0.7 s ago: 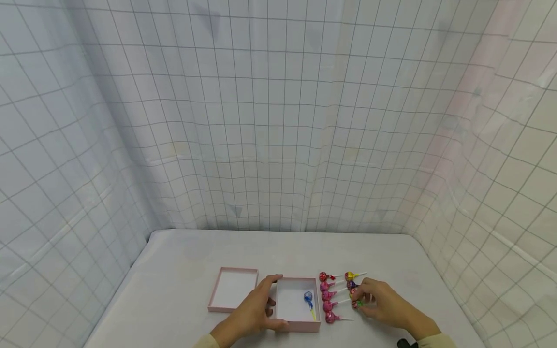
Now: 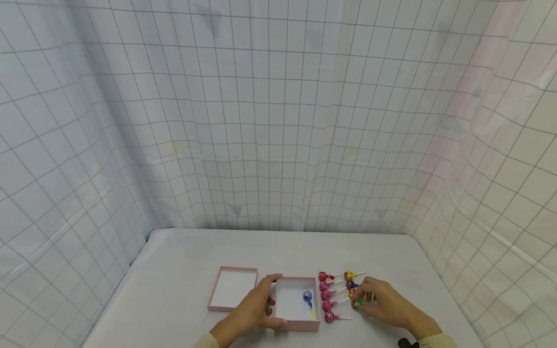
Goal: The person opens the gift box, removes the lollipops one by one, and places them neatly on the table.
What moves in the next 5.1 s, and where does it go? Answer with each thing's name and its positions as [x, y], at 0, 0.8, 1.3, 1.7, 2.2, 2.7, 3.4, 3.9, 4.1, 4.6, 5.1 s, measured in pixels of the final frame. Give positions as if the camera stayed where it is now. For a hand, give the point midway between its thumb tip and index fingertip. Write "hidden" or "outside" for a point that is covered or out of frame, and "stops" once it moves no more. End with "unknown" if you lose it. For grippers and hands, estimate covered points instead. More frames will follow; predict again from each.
blue-wrapped lollipop: [308, 298] [308, 298] [308, 298] [309, 299] [303, 298] [300, 298] [293, 306] [293, 304] [293, 304] [294, 300] [296, 297]
right hand: [346, 304] [324, 296] [303, 296] [298, 302] [287, 303] [290, 300] [283, 307] [286, 305] [286, 303] stops

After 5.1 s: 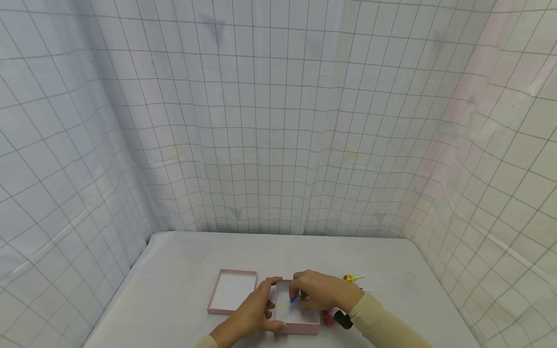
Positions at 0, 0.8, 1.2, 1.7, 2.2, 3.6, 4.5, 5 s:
blue-wrapped lollipop: [296, 300] [301, 296] [303, 296] [306, 297] [314, 298] [349, 304] [360, 316] [361, 318]
right hand: [288, 302] [290, 299] [291, 300] [295, 300] [302, 300] [335, 304] [345, 317] [346, 319]

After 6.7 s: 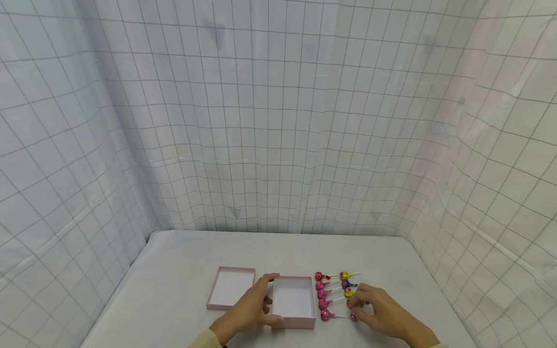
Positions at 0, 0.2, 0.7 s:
right hand: [341, 310] [339, 309] [329, 309]

